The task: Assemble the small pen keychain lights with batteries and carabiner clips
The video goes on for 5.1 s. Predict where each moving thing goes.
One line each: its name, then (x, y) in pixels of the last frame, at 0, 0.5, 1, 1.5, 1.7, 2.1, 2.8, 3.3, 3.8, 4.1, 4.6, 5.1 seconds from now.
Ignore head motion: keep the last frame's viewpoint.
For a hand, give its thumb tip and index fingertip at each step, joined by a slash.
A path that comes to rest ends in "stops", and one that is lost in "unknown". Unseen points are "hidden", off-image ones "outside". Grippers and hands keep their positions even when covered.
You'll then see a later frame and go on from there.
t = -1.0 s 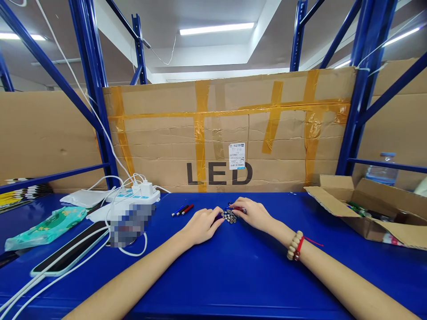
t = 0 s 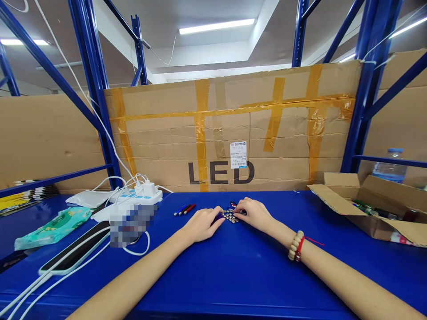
right hand: (236, 213)/(234, 215) (224, 213)/(224, 215) (227, 218)/(228, 220) (222, 216)/(227, 221) (223, 213)/(227, 218) (228, 210)/(226, 210) (227, 211)/(227, 213) stops

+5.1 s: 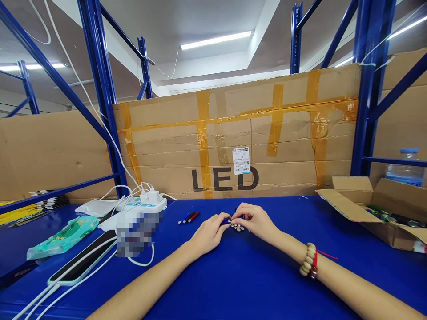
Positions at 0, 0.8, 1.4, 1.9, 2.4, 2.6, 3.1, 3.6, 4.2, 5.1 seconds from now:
left hand: (227, 224)/(232, 221) (227, 230)/(233, 229) (227, 226)/(233, 221) (230, 223)/(236, 222) (229, 230)/(234, 230) (228, 230)/(233, 229) (230, 227)/(235, 224) (230, 225)/(230, 223) stops
right hand: (231, 220)/(232, 222) (227, 227)/(234, 232) (227, 220)/(234, 227) (231, 221)/(233, 220) (231, 225)/(234, 227) (229, 225)/(233, 231) (229, 219)/(234, 227) (250, 216)/(253, 217) (239, 219)/(234, 212) (242, 219)/(239, 223)

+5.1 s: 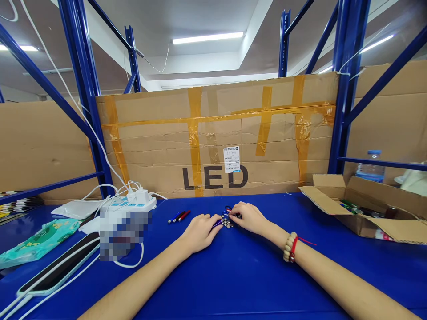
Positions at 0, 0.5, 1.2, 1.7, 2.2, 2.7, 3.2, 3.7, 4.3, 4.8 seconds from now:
right hand: (231, 216)/(229, 220) (231, 216)/(227, 215) (231, 218)/(228, 220) (226, 218)/(223, 220) (220, 213)/(214, 214) (219, 215)/(212, 213) (218, 213)/(216, 215) (218, 215)/(219, 216) (220, 222)/(223, 223) (217, 215)/(221, 223)

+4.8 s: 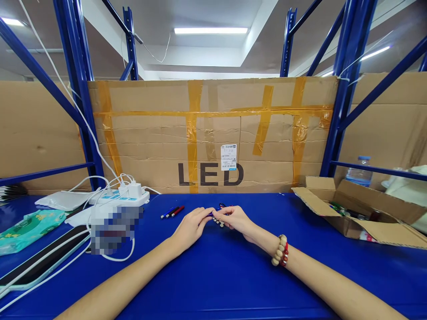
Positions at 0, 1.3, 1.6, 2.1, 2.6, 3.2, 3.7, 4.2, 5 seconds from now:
blue pen light barrel: (210, 214) (208, 220) (208, 222) (209, 216) (205, 211) (201, 208) (203, 210) (204, 213) hidden
left hand: (210, 216)/(216, 214) (212, 222)/(215, 224) (212, 222)/(211, 225) (211, 219)/(216, 220) (207, 213)/(210, 213) (204, 210)/(206, 209) (207, 212)/(207, 210) (208, 214)/(209, 213) (205, 217)/(220, 217)
right hand: (211, 212)/(214, 220) (219, 216)/(216, 220) (220, 217)/(217, 222) (209, 213)/(215, 227) (227, 199)/(227, 203) (231, 198)/(231, 205) (270, 210)/(275, 205) (255, 213)/(257, 211) (239, 218)/(236, 217)

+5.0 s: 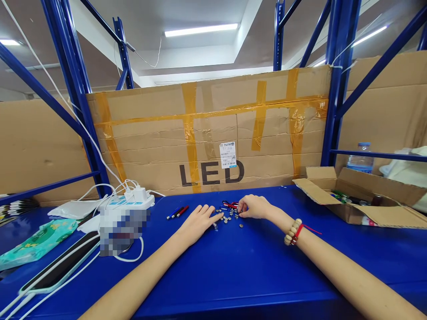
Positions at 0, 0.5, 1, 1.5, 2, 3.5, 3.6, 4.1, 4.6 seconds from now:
left hand: (209, 215)/(223, 214) (211, 214)/(211, 212) (212, 211)/(210, 214) (214, 213)/(214, 214) (214, 214)/(215, 214) (217, 218)/(213, 222) stops
right hand: (242, 213)/(239, 212) (220, 227)/(216, 227) (220, 216)/(218, 220) (213, 208)/(213, 211) (213, 209)/(213, 212) (235, 217)/(231, 220) (228, 212)/(226, 215) (216, 217)/(217, 219) (225, 220)/(225, 221)

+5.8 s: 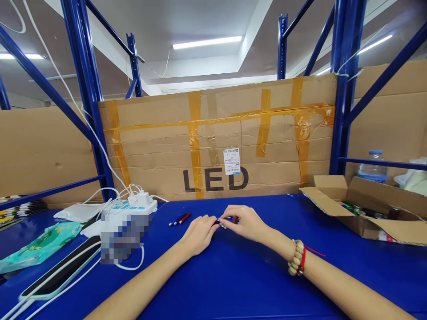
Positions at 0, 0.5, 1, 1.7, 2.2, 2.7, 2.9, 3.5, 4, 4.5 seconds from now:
blue pen light barrel: (217, 222) hidden hidden hidden hidden (217, 232) stops
silver end cap with clip: hidden (294, 242) hidden hidden hidden hidden (223, 231) (222, 228) (225, 227) (224, 223)
left hand: (218, 223)/(217, 227) (220, 223)/(216, 229) (220, 224)/(216, 230) (223, 232)/(219, 233) (220, 234)/(218, 235) (221, 234)/(219, 236) (221, 234)/(219, 235) (220, 233)/(219, 235) (219, 232)/(217, 232) (219, 231)/(217, 228)
right hand: (221, 218)/(221, 222) (267, 226)/(274, 219) (267, 234)/(266, 226) (241, 253)/(241, 245) (222, 247)/(224, 242) (223, 244)/(224, 239) (223, 241)/(224, 239) (224, 237)/(224, 240) (224, 230)/(217, 229) (224, 225)/(217, 223)

